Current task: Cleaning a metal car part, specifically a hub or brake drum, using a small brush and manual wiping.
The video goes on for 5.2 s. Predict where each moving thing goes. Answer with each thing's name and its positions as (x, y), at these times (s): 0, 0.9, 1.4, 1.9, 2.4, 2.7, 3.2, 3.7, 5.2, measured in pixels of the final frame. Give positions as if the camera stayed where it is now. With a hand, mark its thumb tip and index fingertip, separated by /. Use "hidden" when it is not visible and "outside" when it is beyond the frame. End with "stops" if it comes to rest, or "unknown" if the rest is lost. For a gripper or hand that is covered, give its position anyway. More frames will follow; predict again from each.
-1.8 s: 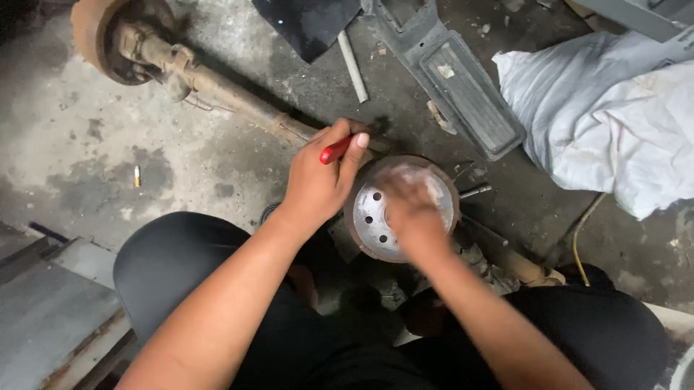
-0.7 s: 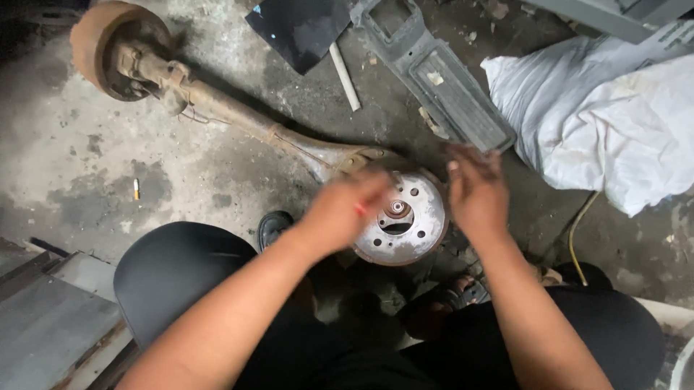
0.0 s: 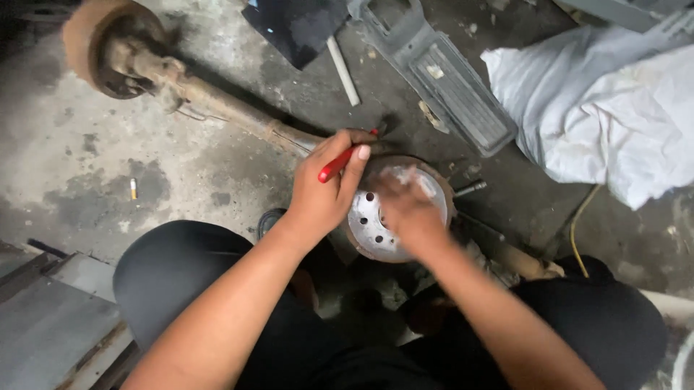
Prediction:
small red-handled brush: (351, 154) (349, 150) (382, 190) (328, 134) (338, 148) (340, 146) (334, 145) (386, 202) (341, 147)
small piece of sandpaper: hidden hidden (484, 134) hidden hidden hidden hidden (489, 151) hidden
left hand: (365, 147)/(373, 142) (359, 147)/(362, 146) (400, 195)/(396, 183) (336, 130)/(350, 125) (344, 144)/(351, 141) (346, 142)/(353, 141) (346, 139)/(351, 138) (403, 207)/(396, 199) (358, 144)/(354, 146)
right hand: (388, 207)/(373, 184) (401, 182)/(393, 170) (490, 143)/(485, 133) (371, 205)/(356, 188) (414, 179)/(408, 163) (384, 197)/(372, 179) (410, 185)/(403, 160) (478, 164)/(477, 154) (374, 215)/(361, 201)

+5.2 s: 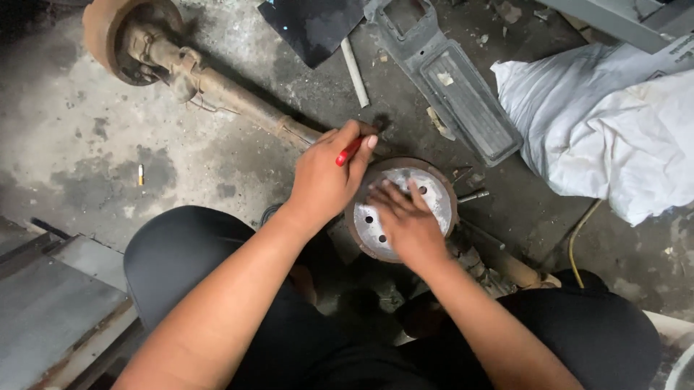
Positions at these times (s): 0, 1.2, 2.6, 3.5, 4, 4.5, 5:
small red-handled brush: (356, 144) (346, 140) (365, 167) (353, 147) (355, 147) (353, 146) (382, 195)
left hand: (373, 142)/(368, 144) (362, 132)/(372, 137) (383, 167)/(379, 158) (366, 144)/(367, 146) (371, 142)/(372, 145) (369, 139)/(370, 144) (401, 203)/(403, 196)
right hand: (380, 214)/(368, 200) (418, 179)/(413, 166) (420, 184)/(417, 174) (422, 177)/(419, 164) (404, 218)/(381, 192) (404, 186)/(390, 172) (484, 154)/(487, 150)

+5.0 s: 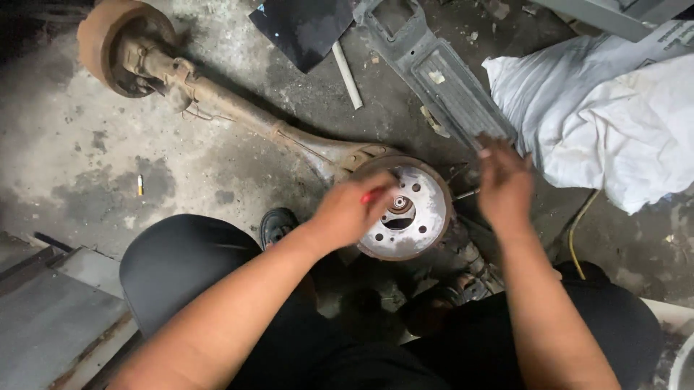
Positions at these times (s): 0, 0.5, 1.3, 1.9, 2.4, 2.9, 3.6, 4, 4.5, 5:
small red-handled brush: (375, 194) (346, 149) (346, 145) (346, 148) (386, 191) (310, 127) (327, 130) (338, 128) (329, 132) (339, 137)
left hand: (394, 200)/(396, 194) (364, 143)/(369, 146) (362, 138)/(360, 143) (361, 142)/(353, 153) (400, 197)/(399, 186) (316, 116)/(334, 117) (339, 126)/(348, 120) (349, 129)/(355, 121) (339, 133)/(345, 126) (347, 142)/(351, 131)
right hand: (475, 150)/(478, 145) (413, 181)/(408, 163) (389, 196)/(378, 168) (414, 179)/(407, 161) (477, 163)/(473, 149) (385, 198)/(366, 181) (356, 241)/(347, 235) (383, 207)/(365, 202) (359, 250)/(347, 245) (391, 198)/(398, 193)

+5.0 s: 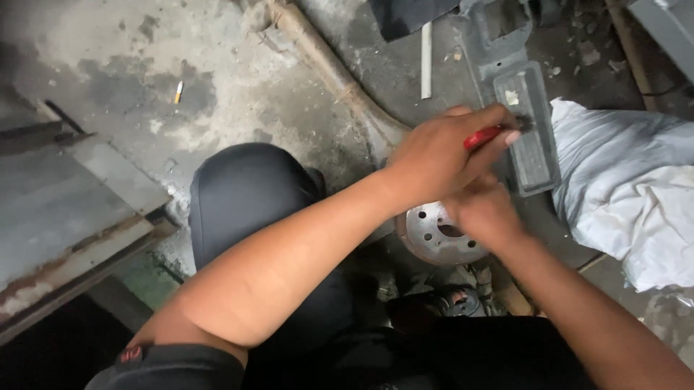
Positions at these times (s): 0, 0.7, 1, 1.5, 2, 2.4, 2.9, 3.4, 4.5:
small red-handled brush: (493, 132) (486, 140) (486, 142) (485, 144) (482, 148) (476, 136) (478, 134) (477, 155) (473, 138)
left hand: (506, 141)/(508, 130) (501, 149)/(497, 139) (499, 150)/(496, 142) (505, 148)/(490, 145) (503, 158)/(494, 143) (499, 145)/(493, 137) (502, 145)/(488, 137) (486, 166)/(474, 156) (492, 148)/(477, 141)
right hand: (446, 201)/(454, 198) (449, 196)/(439, 181) (443, 204)/(441, 175) (414, 220)/(403, 218) (434, 210)/(422, 207) (455, 204)/(446, 186) (459, 186)/(457, 175) (424, 223)/(417, 206) (405, 217)/(398, 207)

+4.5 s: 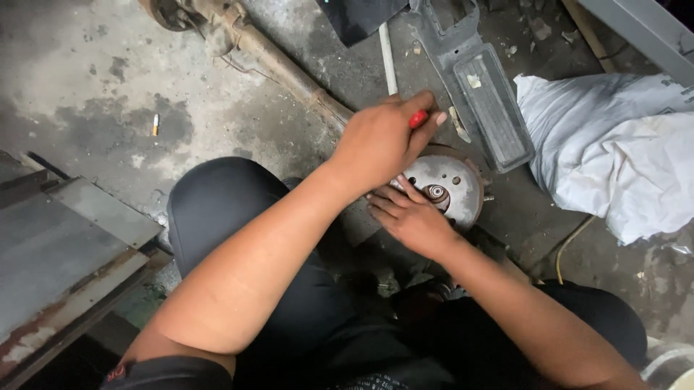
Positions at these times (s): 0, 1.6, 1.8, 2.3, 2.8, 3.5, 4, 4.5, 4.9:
right hand: (386, 206)/(377, 198) (457, 170)/(436, 170) (389, 203)/(387, 187) (411, 201)/(401, 180) (396, 208)/(385, 195) (408, 199)/(394, 182) (414, 165)/(416, 154) (441, 165)/(445, 163) (426, 169)/(422, 155)

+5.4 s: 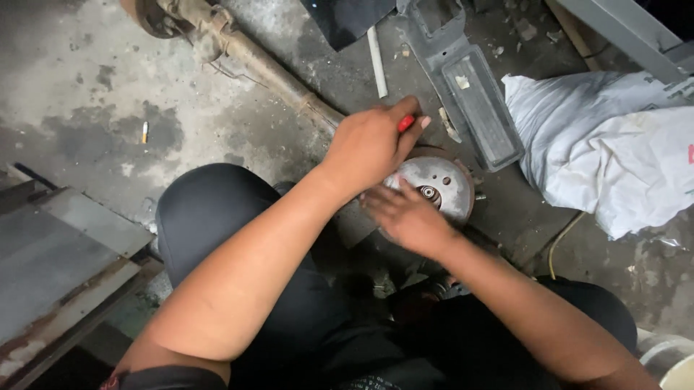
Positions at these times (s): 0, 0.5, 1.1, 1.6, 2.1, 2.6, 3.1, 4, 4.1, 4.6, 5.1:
small piece of sandpaper: hidden hidden hidden hidden hidden (434, 148) (432, 155) (428, 166) (450, 171) (441, 173) (431, 176)
left hand: (424, 125)/(415, 119) (429, 135)/(421, 127) (419, 140)/(404, 137) (427, 134)/(413, 122) (430, 138)/(412, 131) (428, 131)/(413, 118) (426, 130)/(410, 123) (430, 136)/(412, 124) (430, 138)/(413, 128) (438, 139)/(422, 132) (431, 140)/(413, 131)
right hand: (386, 207)/(378, 195) (433, 179)/(425, 168) (430, 174)/(427, 158) (398, 196)/(389, 173) (388, 192)/(385, 181) (419, 162)/(422, 158) (411, 180)/(407, 166) (425, 190)/(423, 174) (448, 196)/(442, 176) (403, 255)/(397, 231) (422, 221)/(439, 176)

